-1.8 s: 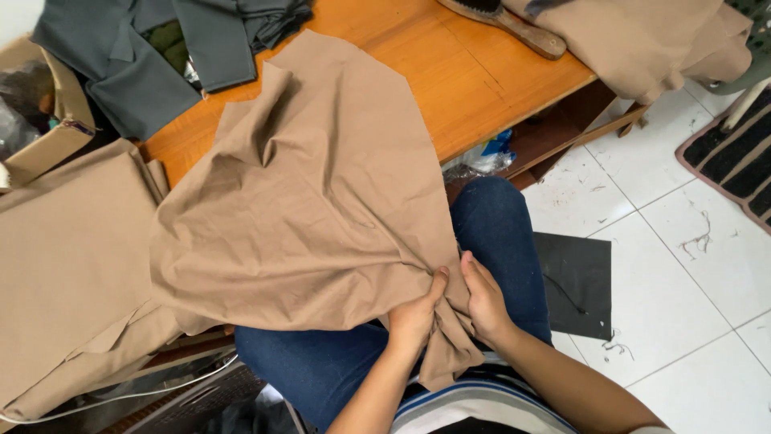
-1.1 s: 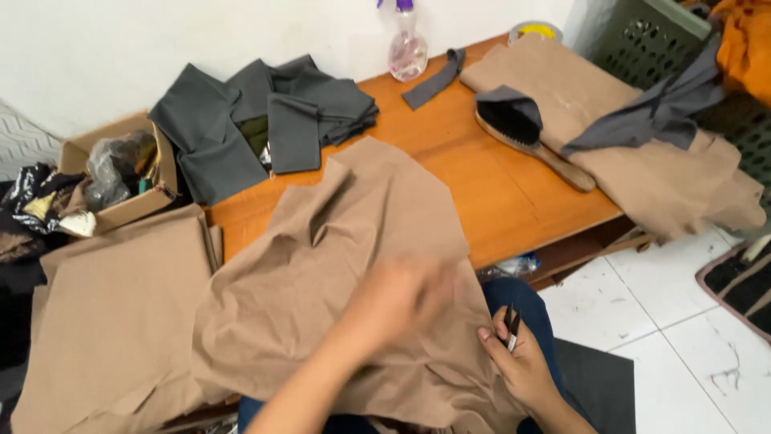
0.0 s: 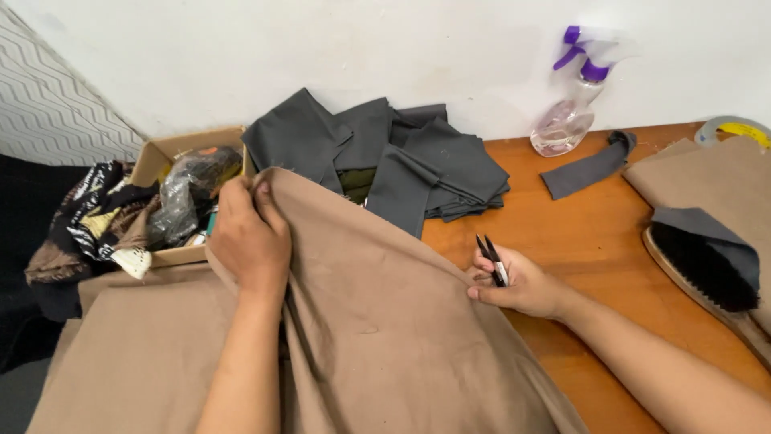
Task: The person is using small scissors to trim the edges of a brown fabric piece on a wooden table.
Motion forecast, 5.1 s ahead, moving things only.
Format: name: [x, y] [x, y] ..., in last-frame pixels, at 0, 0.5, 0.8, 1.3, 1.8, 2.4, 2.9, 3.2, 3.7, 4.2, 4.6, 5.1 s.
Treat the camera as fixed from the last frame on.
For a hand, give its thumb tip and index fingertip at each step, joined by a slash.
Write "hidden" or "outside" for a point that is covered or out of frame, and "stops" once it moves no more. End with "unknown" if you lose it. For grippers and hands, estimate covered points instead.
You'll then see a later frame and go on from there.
loose brown fabric piece: [379, 325] [397, 334] [399, 345] [394, 354] [397, 350] stops
small black thread scissors: [495, 264] [497, 267] [495, 280] [493, 301] [494, 295] [485, 312] [476, 309] [473, 307] [477, 315] [471, 308] stops
left hand: [263, 185]/[252, 187] [352, 248]/[293, 210] [433, 281]/[431, 236] [443, 295]/[472, 290] [451, 307]/[432, 293] [451, 301]/[425, 287] stops
right hand: [470, 294]/[491, 270] [471, 290]/[493, 275] [469, 303]/[492, 287] [462, 319]/[490, 307] [461, 311]/[487, 303] [468, 288]/[445, 279] [468, 294]/[442, 299] [461, 288]/[439, 302] [460, 290]/[466, 317] [458, 281]/[459, 310] stops

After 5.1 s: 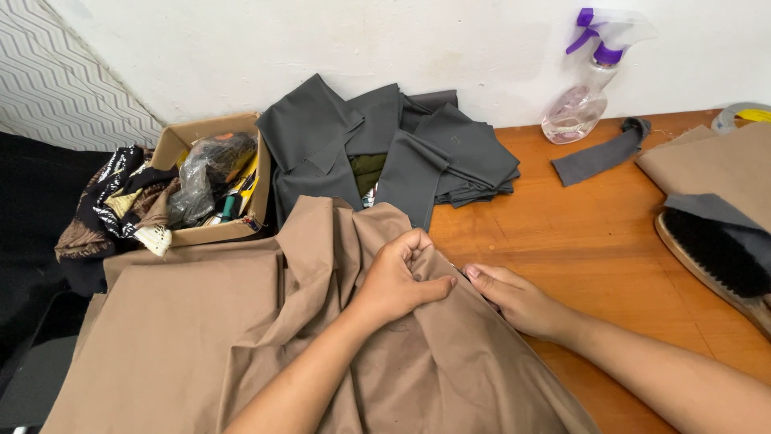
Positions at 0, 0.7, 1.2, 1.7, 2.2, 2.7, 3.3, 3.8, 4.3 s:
small black thread scissors: [479, 291] [480, 290] [478, 289] [474, 284] [473, 283] [471, 283] [470, 281] [475, 286] [469, 279]
right hand: [460, 260]/[456, 291] [464, 265]/[451, 272] [465, 261]/[451, 287] [461, 263]/[449, 290] [462, 263]/[447, 288] [462, 266]/[449, 297] [467, 268]/[460, 301] [464, 261]/[444, 289] [467, 265]/[443, 291]

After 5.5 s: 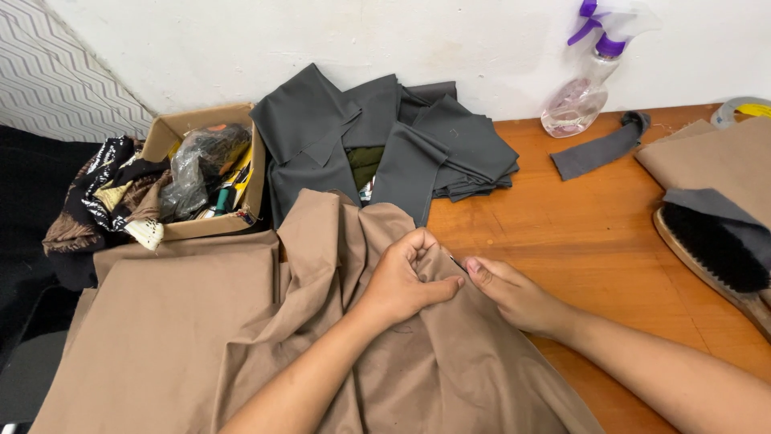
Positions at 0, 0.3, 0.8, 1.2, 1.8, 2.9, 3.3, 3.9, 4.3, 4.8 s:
small black thread scissors: [463, 268] [465, 268] [463, 268] [464, 269] [466, 270] [464, 267] [465, 268] [483, 277] [489, 271] [501, 254]
left hand: [455, 283]/[436, 268] [456, 283]/[437, 268] [457, 284]/[438, 269] [458, 285]/[440, 272] [459, 289]/[444, 272] [464, 290]/[443, 274] [464, 289]/[439, 277] [462, 287]/[439, 272] [447, 285]/[438, 268] [349, 241]/[366, 233]
right hand: [470, 258]/[449, 284] [462, 256]/[442, 285] [471, 259]/[448, 284] [468, 255]/[440, 284] [468, 258]/[442, 279] [472, 258]/[460, 291] [466, 254]/[461, 292] [482, 244]/[454, 277] [468, 284]/[457, 272] [480, 274]/[477, 264]

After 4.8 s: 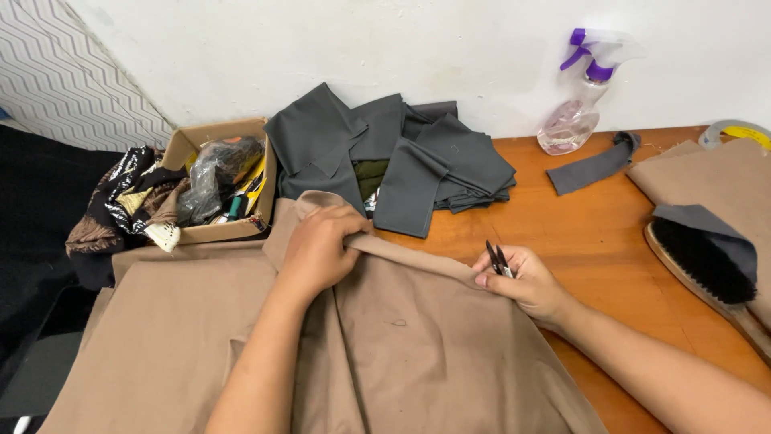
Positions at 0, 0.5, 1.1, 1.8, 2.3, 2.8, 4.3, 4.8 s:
small black thread scissors: [499, 262] [499, 258] [493, 260] [532, 236] [523, 237] [512, 246] [481, 296] [469, 283]
left hand: [355, 246]/[371, 239] [425, 259]/[415, 249] [418, 253]/[412, 245] [410, 245]/[406, 243] [411, 245]/[416, 251] [425, 251]/[425, 253] [447, 278]/[420, 263] [453, 280]/[421, 263]
right hand: [478, 280]/[476, 271] [477, 276]/[471, 263] [470, 278]/[468, 262] [517, 224]/[501, 235] [503, 230]/[492, 235] [482, 247]/[481, 247] [462, 270]/[452, 268] [470, 272]/[440, 286]

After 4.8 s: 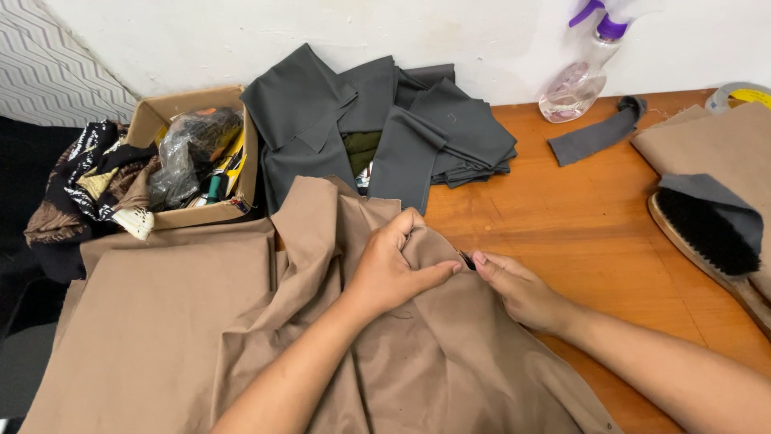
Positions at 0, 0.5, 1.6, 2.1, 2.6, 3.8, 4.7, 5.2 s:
small black thread scissors: [471, 264] [470, 264] [467, 262] [475, 259] [502, 257] [485, 270] [469, 264] [468, 264]
left hand: [455, 264]/[421, 246] [458, 268]/[426, 249] [458, 268]/[426, 246] [461, 268]/[426, 247] [430, 230]/[426, 225] [452, 270]/[425, 256] stops
right hand: [472, 253]/[440, 268] [469, 253]/[437, 271] [472, 254]/[438, 279] [483, 244]/[451, 258] [475, 262]/[479, 264] [488, 255]/[462, 261] [468, 261]/[439, 282] [471, 256]/[441, 286]

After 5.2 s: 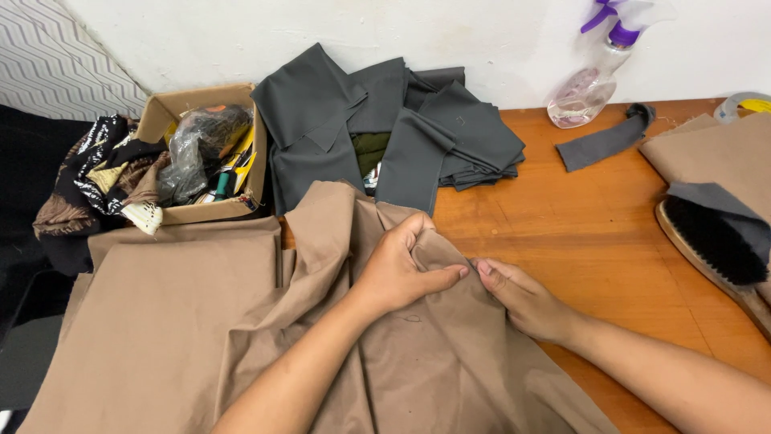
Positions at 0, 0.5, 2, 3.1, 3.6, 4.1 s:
small black thread scissors: [477, 266] [476, 266] [477, 264] [478, 266] [478, 266] [488, 280]
right hand: [480, 258]/[450, 288] [480, 261]/[455, 291] [480, 257]/[453, 289] [480, 257]/[447, 279] [480, 257]/[444, 276] [476, 260]/[448, 267]

